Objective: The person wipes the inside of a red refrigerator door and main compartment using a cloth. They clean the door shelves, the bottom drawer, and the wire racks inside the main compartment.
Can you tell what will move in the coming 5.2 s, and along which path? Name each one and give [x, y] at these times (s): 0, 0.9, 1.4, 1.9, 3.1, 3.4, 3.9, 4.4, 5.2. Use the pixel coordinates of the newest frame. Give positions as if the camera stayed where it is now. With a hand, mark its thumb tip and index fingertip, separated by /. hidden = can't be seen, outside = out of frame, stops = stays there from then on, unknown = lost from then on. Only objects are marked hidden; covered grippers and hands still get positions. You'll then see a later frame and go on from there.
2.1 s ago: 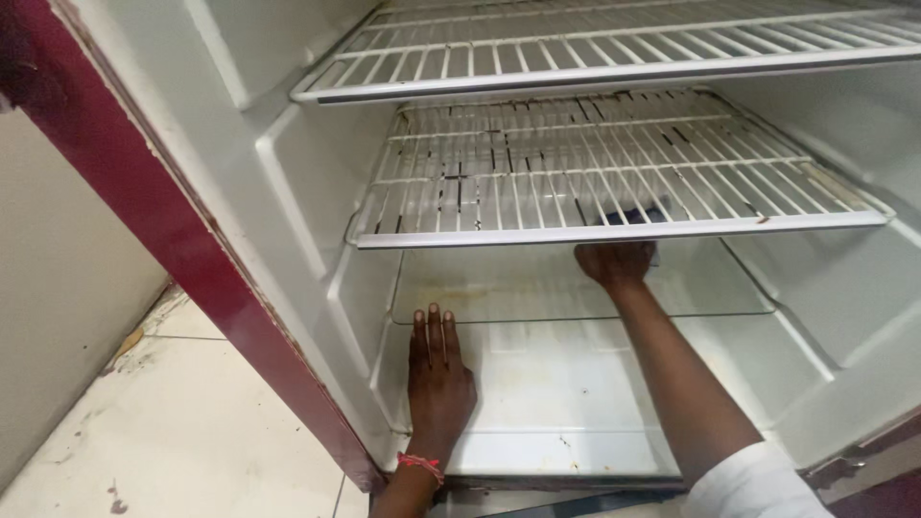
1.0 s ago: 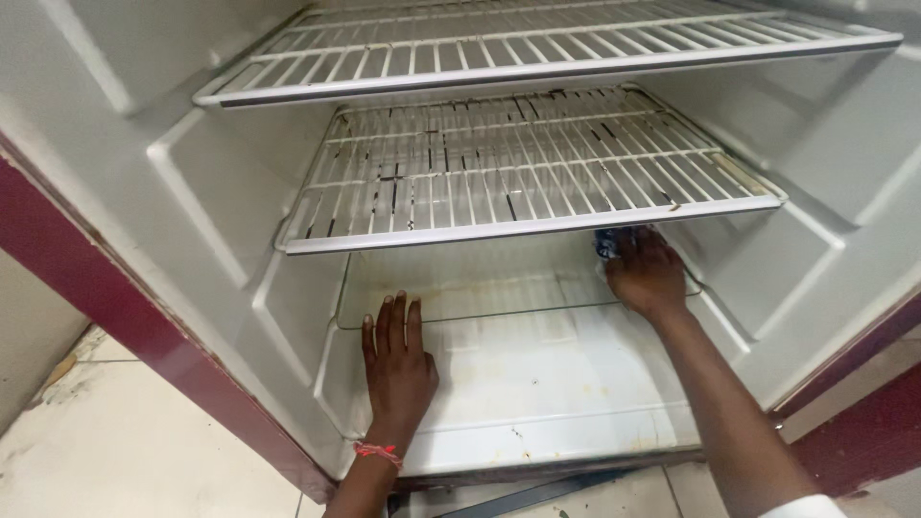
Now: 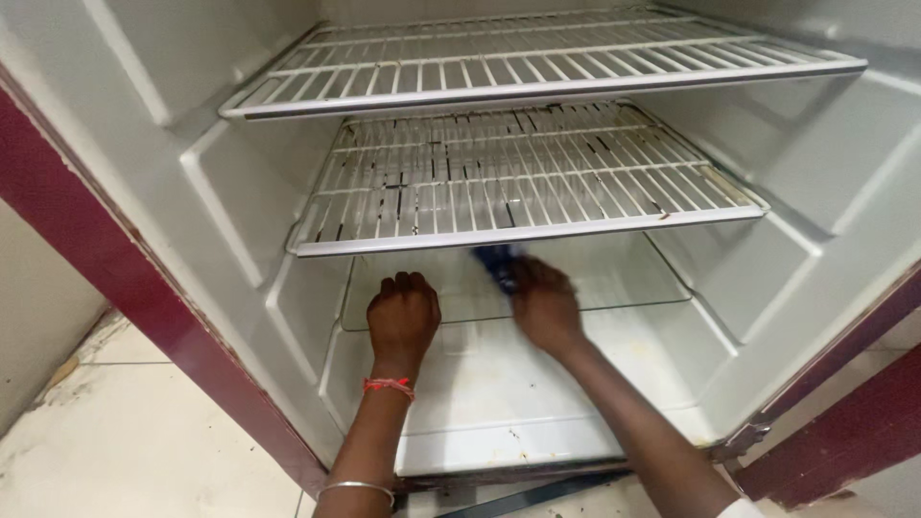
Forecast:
blue and grey cloth: [498, 263] [364, 192] [579, 149] [366, 207] [644, 258] [641, 380] [447, 453] [137, 304] [248, 333]
left hand: [422, 284]/[415, 296] [415, 279]/[413, 291] [405, 281]/[405, 299] [402, 276]/[401, 288] [381, 297]/[378, 293] [384, 345]/[381, 316] [366, 497]/[380, 442] [364, 517]/[372, 474] outside/[375, 487]
right hand: [528, 290]/[525, 269] [555, 227]/[551, 203] [564, 224]/[561, 203] [570, 227]/[567, 209] [649, 290]/[655, 263] [669, 434]/[653, 384] [496, 497]/[463, 459] [144, 365]/[196, 267] [264, 360]/[284, 305]

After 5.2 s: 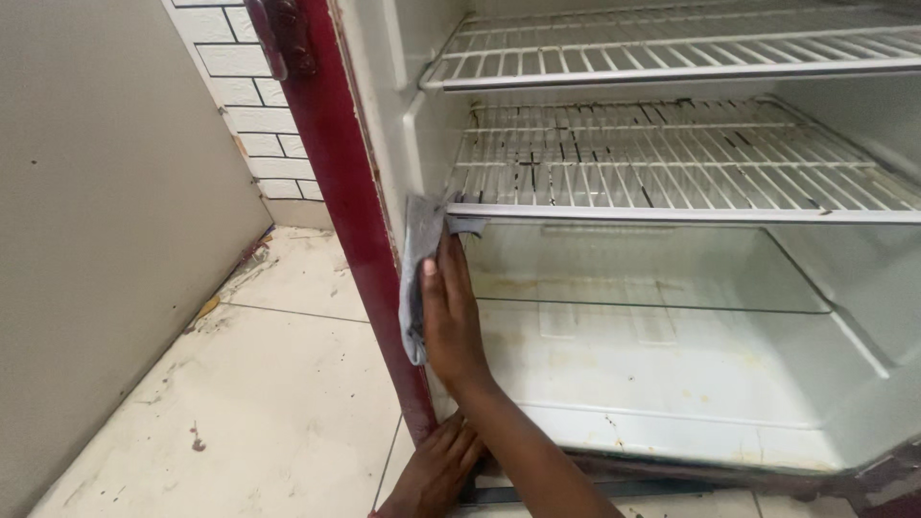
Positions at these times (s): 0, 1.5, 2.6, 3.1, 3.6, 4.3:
blue and grey cloth: [422, 259] [737, 360] [785, 395] outside outside [512, 43]
left hand: [467, 466]/[484, 429] [549, 472]/[559, 462] [631, 262]/[665, 200] [635, 254]/[662, 201] [639, 265]/[669, 206] [533, 139]/[518, 70]
right hand: [438, 281]/[446, 242] [765, 406]/[738, 382] [762, 425]/[748, 400] outside outside [512, 87]/[498, 60]

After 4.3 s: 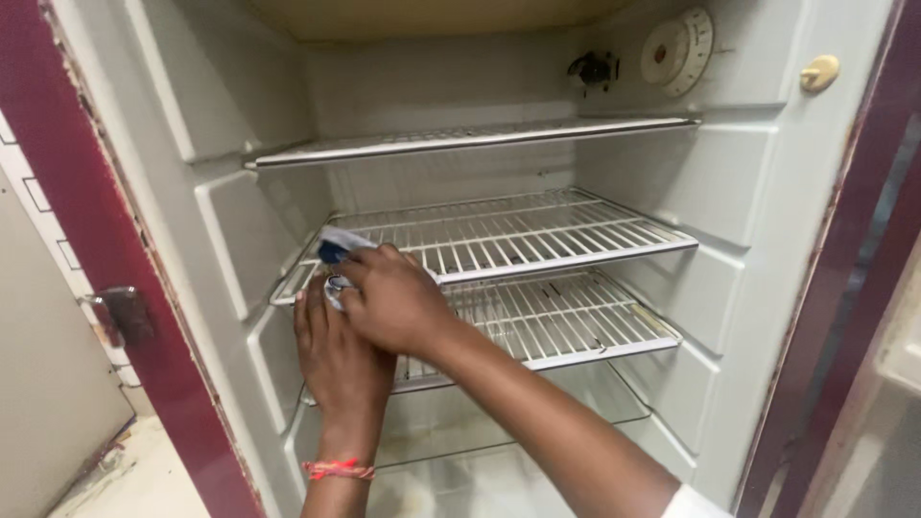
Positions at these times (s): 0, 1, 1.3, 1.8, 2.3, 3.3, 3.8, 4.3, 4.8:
blue and grey cloth: [341, 256] [486, 237] [472, 226] [219, 167] [303, 267] [429, 357] [439, 295] [402, 289] [393, 337]
left hand: [373, 319]/[350, 272] [374, 347]/[335, 288] [374, 355]/[325, 285] [235, 375]/[256, 363] [218, 385]/[239, 375] [369, 380]/[362, 364] [368, 384]/[369, 363] [378, 380]/[370, 348] [369, 379]/[352, 346]
right hand: [343, 287]/[334, 267] [510, 255]/[496, 229] [480, 235]/[476, 213] [229, 216]/[237, 160] [307, 257]/[310, 243] [453, 366]/[435, 347] [434, 309]/[427, 294] [402, 283]/[396, 273] [379, 366]/[368, 355]

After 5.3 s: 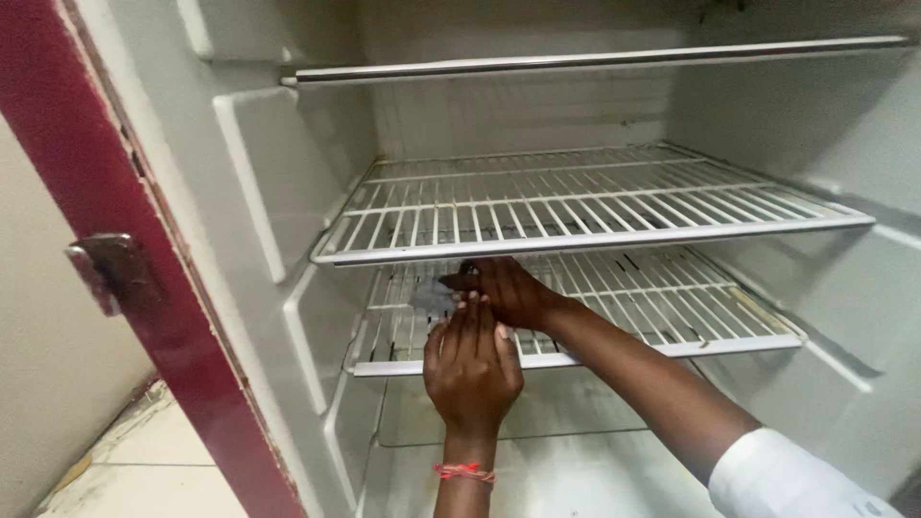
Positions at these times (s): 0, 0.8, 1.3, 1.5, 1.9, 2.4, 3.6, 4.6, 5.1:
blue and grey cloth: [436, 294] [532, 272] [558, 263] [608, 237] [647, 234] [667, 269] [667, 217] [637, 202] [567, 220]
left hand: [499, 322]/[483, 294] [495, 324]/[491, 322] [595, 329]/[579, 320] [596, 321]/[577, 310] [595, 320]/[577, 307] [593, 325]/[578, 312] [488, 271]/[460, 239] [461, 265]/[435, 253] [452, 260]/[432, 256]
right hand: [476, 295]/[465, 277] [555, 286]/[542, 273] [595, 268]/[575, 246] [617, 234]/[601, 217] [668, 228]/[659, 216] [702, 284]/[700, 274] [696, 224]/[696, 222] [632, 230]/[644, 215] [588, 258]/[556, 241]

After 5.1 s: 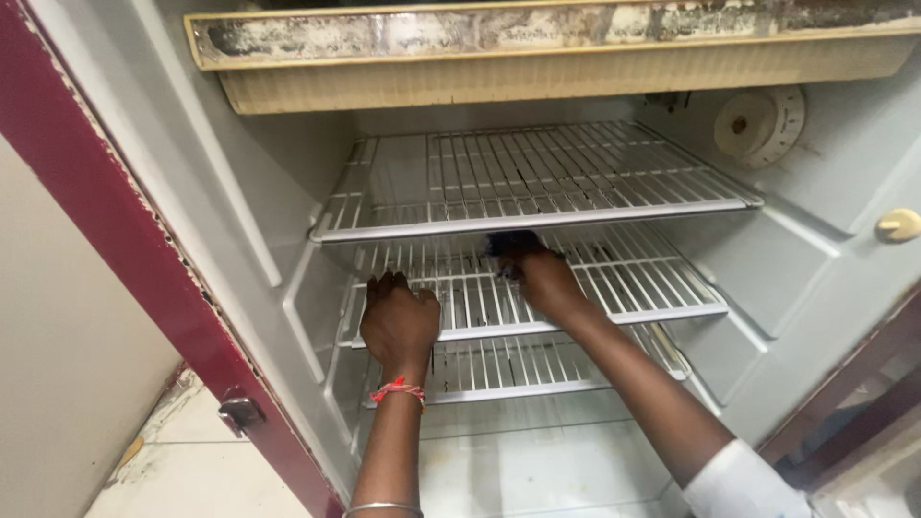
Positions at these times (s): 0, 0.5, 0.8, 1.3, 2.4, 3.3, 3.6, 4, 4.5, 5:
blue and grey cloth: [511, 248] [473, 254] [466, 212] hidden [478, 167] [474, 188] [466, 149] [504, 125] [555, 173] [559, 119]
left hand: [420, 291]/[405, 285] [418, 293]/[405, 286] [418, 291]/[403, 281] [404, 270]/[381, 252] [391, 206]/[384, 203] [400, 197]/[380, 189] [504, 162]/[492, 175] [501, 167]/[491, 189] [503, 170]/[487, 186] [524, 185]/[542, 166]
right hand: [527, 278]/[503, 264] [477, 257]/[464, 239] [459, 223]/[454, 210] [391, 275]/[386, 265] [491, 182]/[477, 161] [506, 199]/[463, 184] [485, 143]/[468, 140] [520, 130]/[503, 126] [604, 170]/[562, 156] [564, 124]/[550, 120]

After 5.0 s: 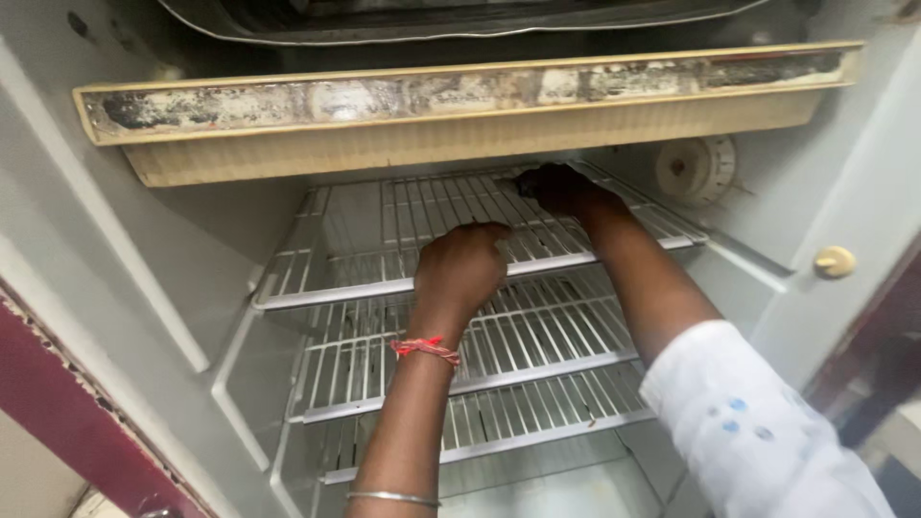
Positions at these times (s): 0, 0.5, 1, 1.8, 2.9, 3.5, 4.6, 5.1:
blue and grey cloth: [524, 184] [540, 177] [576, 196] [526, 189] [479, 212] [484, 226] [390, 226] [371, 217]
left hand: [493, 253]/[509, 233] [498, 254]/[486, 248] [502, 255]/[489, 255] [500, 258]/[483, 267] [382, 251]/[375, 256] [382, 260]/[374, 274] [382, 249]/[376, 270] [284, 331]/[247, 264]
right hand: [528, 189]/[515, 185] [547, 168]/[547, 169] [573, 200]/[597, 209] [534, 196]/[525, 191] [488, 217]/[473, 210] [492, 236]/[471, 226] [397, 245]/[384, 237] [405, 226]/[383, 198]

